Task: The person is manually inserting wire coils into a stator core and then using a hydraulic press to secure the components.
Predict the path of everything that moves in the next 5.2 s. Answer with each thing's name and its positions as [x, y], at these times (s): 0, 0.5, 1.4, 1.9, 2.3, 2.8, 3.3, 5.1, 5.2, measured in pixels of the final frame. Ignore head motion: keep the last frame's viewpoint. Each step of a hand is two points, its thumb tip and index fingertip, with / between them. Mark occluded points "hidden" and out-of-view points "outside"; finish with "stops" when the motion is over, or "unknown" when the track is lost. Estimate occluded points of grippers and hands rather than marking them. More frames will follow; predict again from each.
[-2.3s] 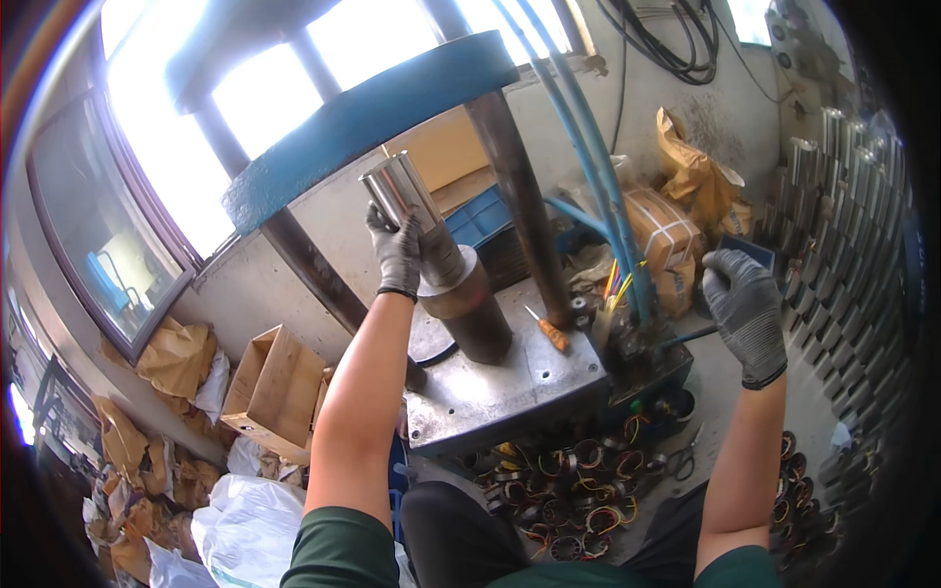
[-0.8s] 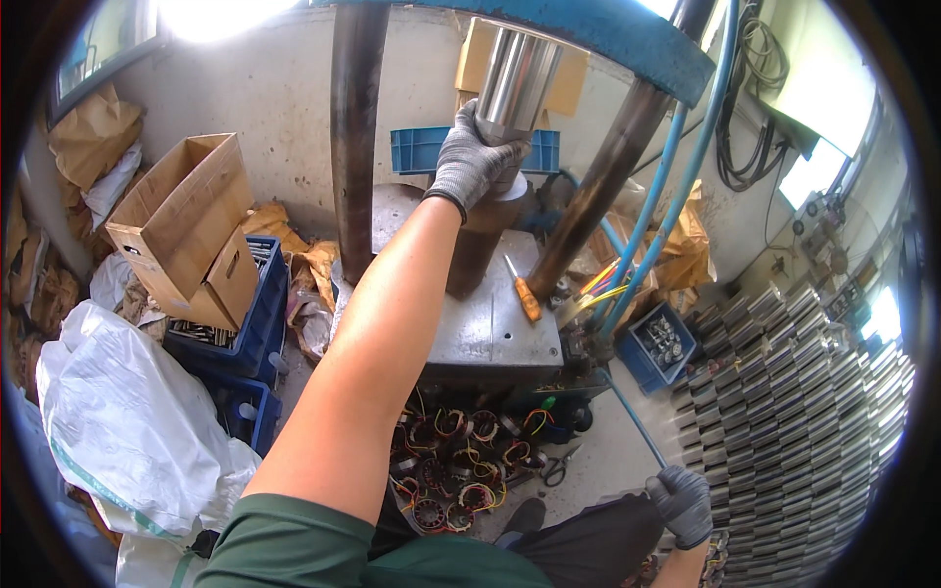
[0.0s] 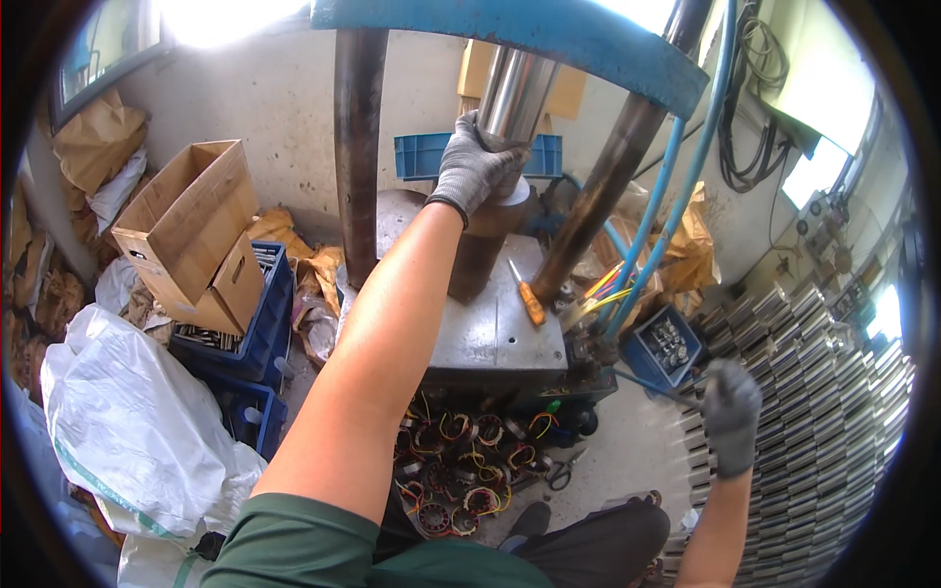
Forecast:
shiny steel cylindrical housing: [515, 97] [516, 95] [509, 108] [505, 117] [507, 123] [505, 126] [507, 127] [506, 138] [508, 139]
blue press lever with ball knob: [662, 391] [643, 416] [639, 427] [639, 427] [644, 427] [647, 427] [647, 424] [664, 401] [668, 394]
left hand: [533, 153]/[485, 115] [532, 151]/[489, 111] [514, 142]/[487, 117] [518, 143]/[481, 115] [520, 147]/[485, 119] [526, 149]/[485, 120] [522, 151]/[484, 126] [530, 157]/[486, 119] [533, 157]/[488, 117]
right hand: [715, 381]/[715, 371] [658, 481]/[661, 466] [642, 492]/[656, 498] [647, 490]/[659, 493] [651, 489]/[661, 490] [655, 489]/[657, 474] [658, 487]/[658, 475] [708, 420]/[705, 409] [721, 392]/[720, 380]

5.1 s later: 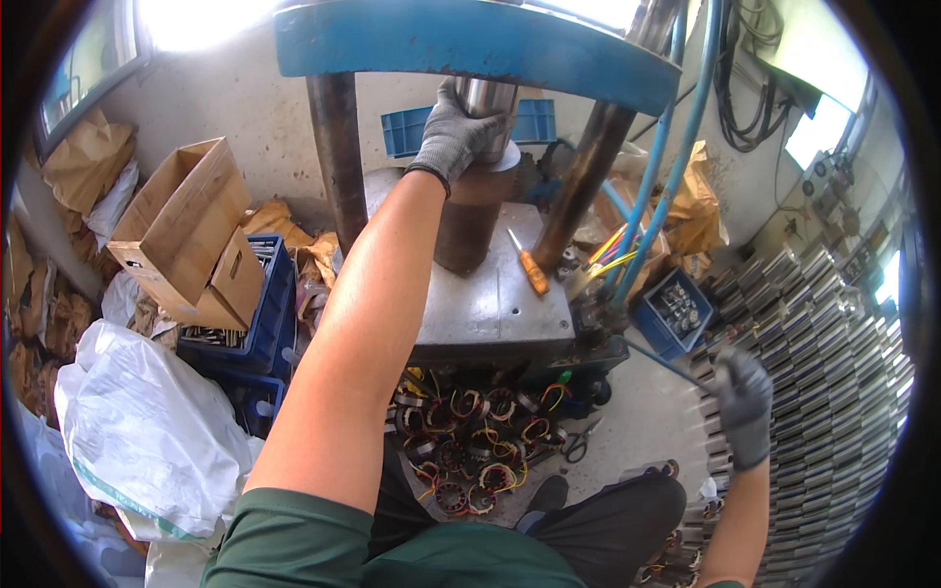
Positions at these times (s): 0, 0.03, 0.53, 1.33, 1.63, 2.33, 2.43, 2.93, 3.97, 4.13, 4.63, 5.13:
shiny steel cylindrical housing: [487, 104] [488, 105] [488, 115] [444, 278] [428, 269] [441, 296] [438, 298] [446, 293] [445, 295] [450, 306] [607, 407] [703, 465]
dull grey metal sleeve: hidden hidden hidden hidden hidden hidden hidden [459, 322] [489, 124] [477, 130] stops
blue press lever with ball knob: [673, 367] [676, 360] [679, 317] [691, 382] stops
left hand: [513, 121]/[465, 88] [517, 121]/[466, 86] [521, 136]/[471, 96] [445, 265]/[443, 270] [432, 261]/[426, 265] [416, 257]/[406, 243] [414, 253]/[404, 237] [415, 252]/[406, 240] [420, 246]/[411, 244] [432, 240]/[427, 236] [543, 435]/[564, 420] [501, 435]/[521, 416]
right hand: [719, 386]/[716, 374] [731, 357]/[730, 344] [724, 241]/[728, 241] [487, 346]/[506, 298] [440, 325]/[470, 268] [445, 341]/[467, 282] [443, 344]/[464, 288] [462, 351]/[480, 290] [477, 157]/[524, 127] [487, 196]/[521, 167] [537, 415]/[525, 422] [711, 476]/[705, 479]

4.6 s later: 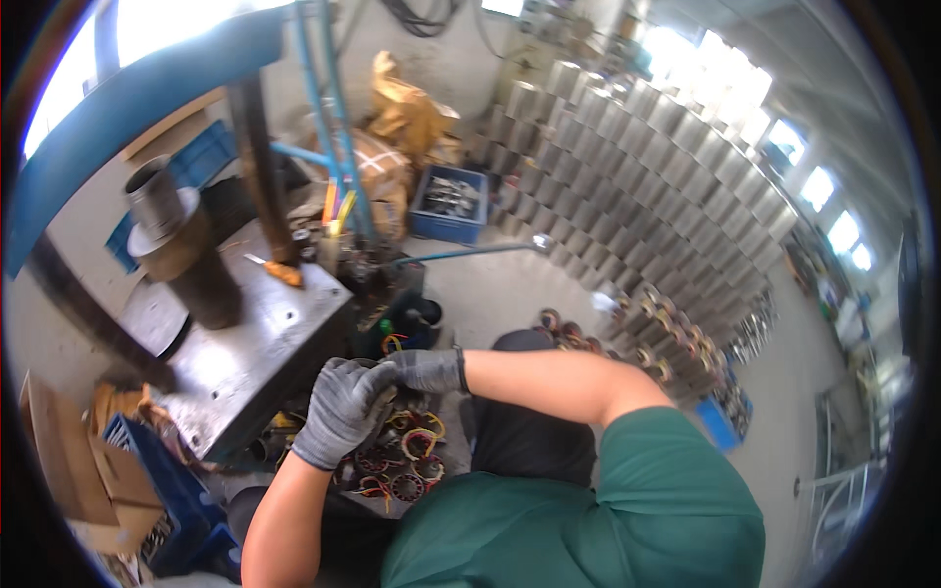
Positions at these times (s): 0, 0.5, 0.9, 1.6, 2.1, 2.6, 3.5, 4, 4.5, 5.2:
shiny steel cylindrical housing: [442, 321] [577, 297] [620, 379] [598, 389] hidden hidden hidden hidden hidden hidden
stator with red coils and colored leads: hidden hidden hidden hidden hidden hidden hidden [358, 340] [319, 361] [298, 363]
left hand: [392, 390]/[393, 365] [371, 414]/[370, 387] [375, 461]/[376, 437] [391, 455]/[387, 433] [373, 405]/[362, 382] [376, 396]/[361, 376] [366, 377]/[354, 358] [341, 385]/[300, 337] [275, 358]/[291, 332] [272, 371]/[278, 331]
right hand: [385, 375]/[382, 388] [592, 299]/[590, 305] [617, 375]/[612, 375] [614, 375]/[607, 379] [455, 341]/[455, 333] [403, 426]/[384, 417] [369, 428]/[351, 405] [363, 337]/[355, 318] [350, 346]/[336, 318] [355, 356]/[326, 315]

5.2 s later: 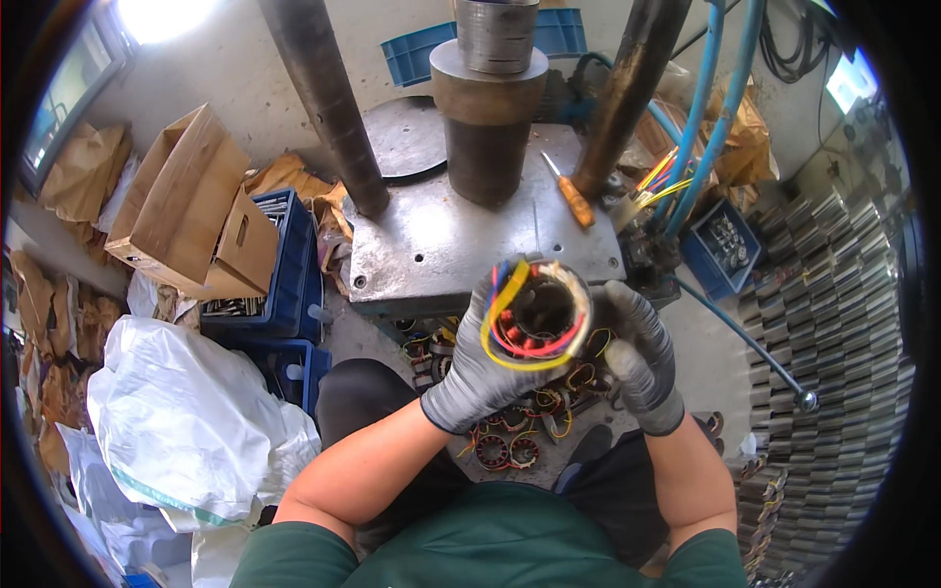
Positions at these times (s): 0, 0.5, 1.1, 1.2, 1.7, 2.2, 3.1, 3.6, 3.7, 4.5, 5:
stator with red coils and colored leads: [538, 312] [462, 256] [458, 263] [461, 264] [481, 270] [500, 272] [500, 266] [491, 265] [497, 265] [489, 265] [497, 269]
thin metal rod tool: hidden hidden hidden hidden [561, 351] [559, 357] [558, 350] [616, 324] [625, 322] [574, 327] [578, 327]
left hand: [508, 302]/[538, 262] [400, 265]/[492, 241] [381, 264]/[503, 249] [383, 261]/[507, 253] [400, 263]/[526, 263] [425, 262]/[541, 270] [434, 260]/[535, 259] [429, 259]/[529, 258] stops
right hand: [599, 353]/[603, 290] [549, 295]/[538, 262] [590, 253]/[591, 249] [584, 262]/[586, 258] [571, 371]/[564, 346] [567, 365]/[544, 355] [556, 362]/[544, 346] [601, 328]/[596, 302] [611, 309]/[603, 283] [570, 334]/[560, 317] [573, 331]/[561, 315]

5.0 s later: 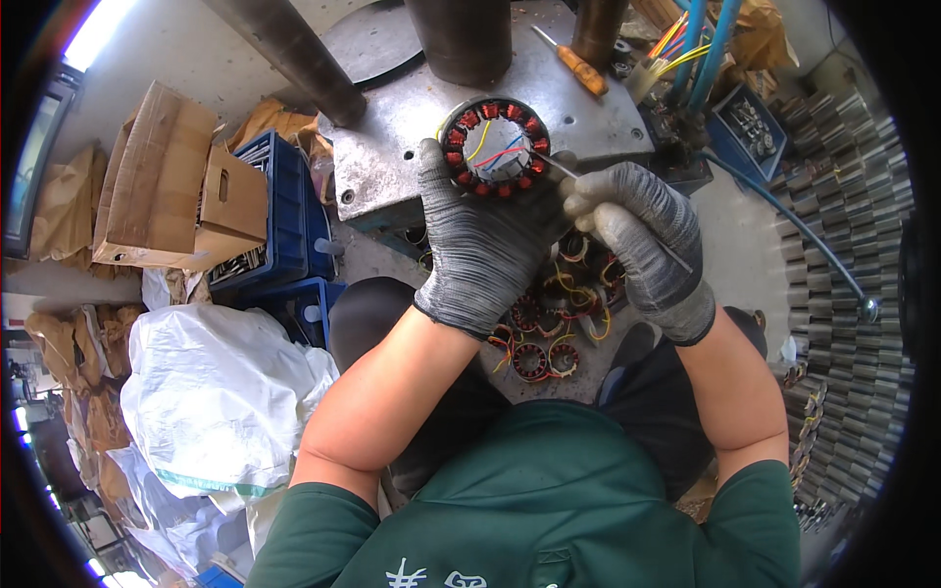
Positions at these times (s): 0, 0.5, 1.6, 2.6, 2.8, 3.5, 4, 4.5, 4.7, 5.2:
stator with red coils and colored leads: [497, 148] [505, 152] [484, 150] [482, 153] [482, 154] [481, 149] [546, 170] [646, 188] [617, 229] [608, 244]
thin metal rod tool: [607, 203] [606, 213] [623, 226] [665, 200] [646, 175] [552, 117] stops
left hand: [419, 148]/[530, 135] [425, 140]/[531, 141] [418, 153]/[527, 140] [413, 151]/[525, 140] [413, 151]/[526, 142] [407, 147]/[522, 136] [558, 211]/[545, 144] [554, 194]/[554, 168] [574, 211]/[574, 169] [585, 242]/[599, 222]
right hand: [603, 208]/[583, 190] [595, 207]/[578, 189] [612, 236]/[604, 216] [661, 214]/[645, 197] [635, 171]/[623, 158] [565, 159]/[554, 106] [533, 240]/[608, 125] [709, 164]/[623, 148] [669, 172]/[597, 194] [655, 205]/[589, 218]

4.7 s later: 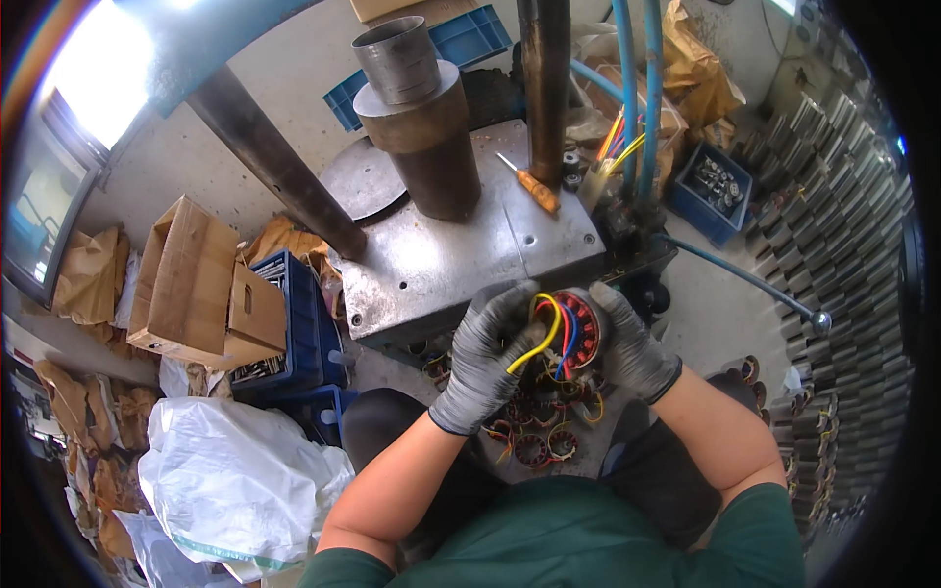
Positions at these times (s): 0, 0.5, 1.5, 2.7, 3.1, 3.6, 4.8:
stator with red coils and colored leads: [568, 329] [561, 343] [563, 358] [476, 121] [366, 15] [387, 15] [391, 21]
left hand: [530, 322]/[526, 289] [545, 344]/[551, 327] [556, 348]/[555, 321] [484, 186]/[405, 122] [379, 19]/[338, 8] [392, 42]/[368, 28] [391, 62]/[338, 39]
right hand: [603, 274]/[552, 302] [592, 305]/[547, 323] [557, 390]/[532, 353] [575, 275]/[533, 277] [550, 282]/[516, 295] [540, 293]/[506, 300] [529, 343]/[508, 333]

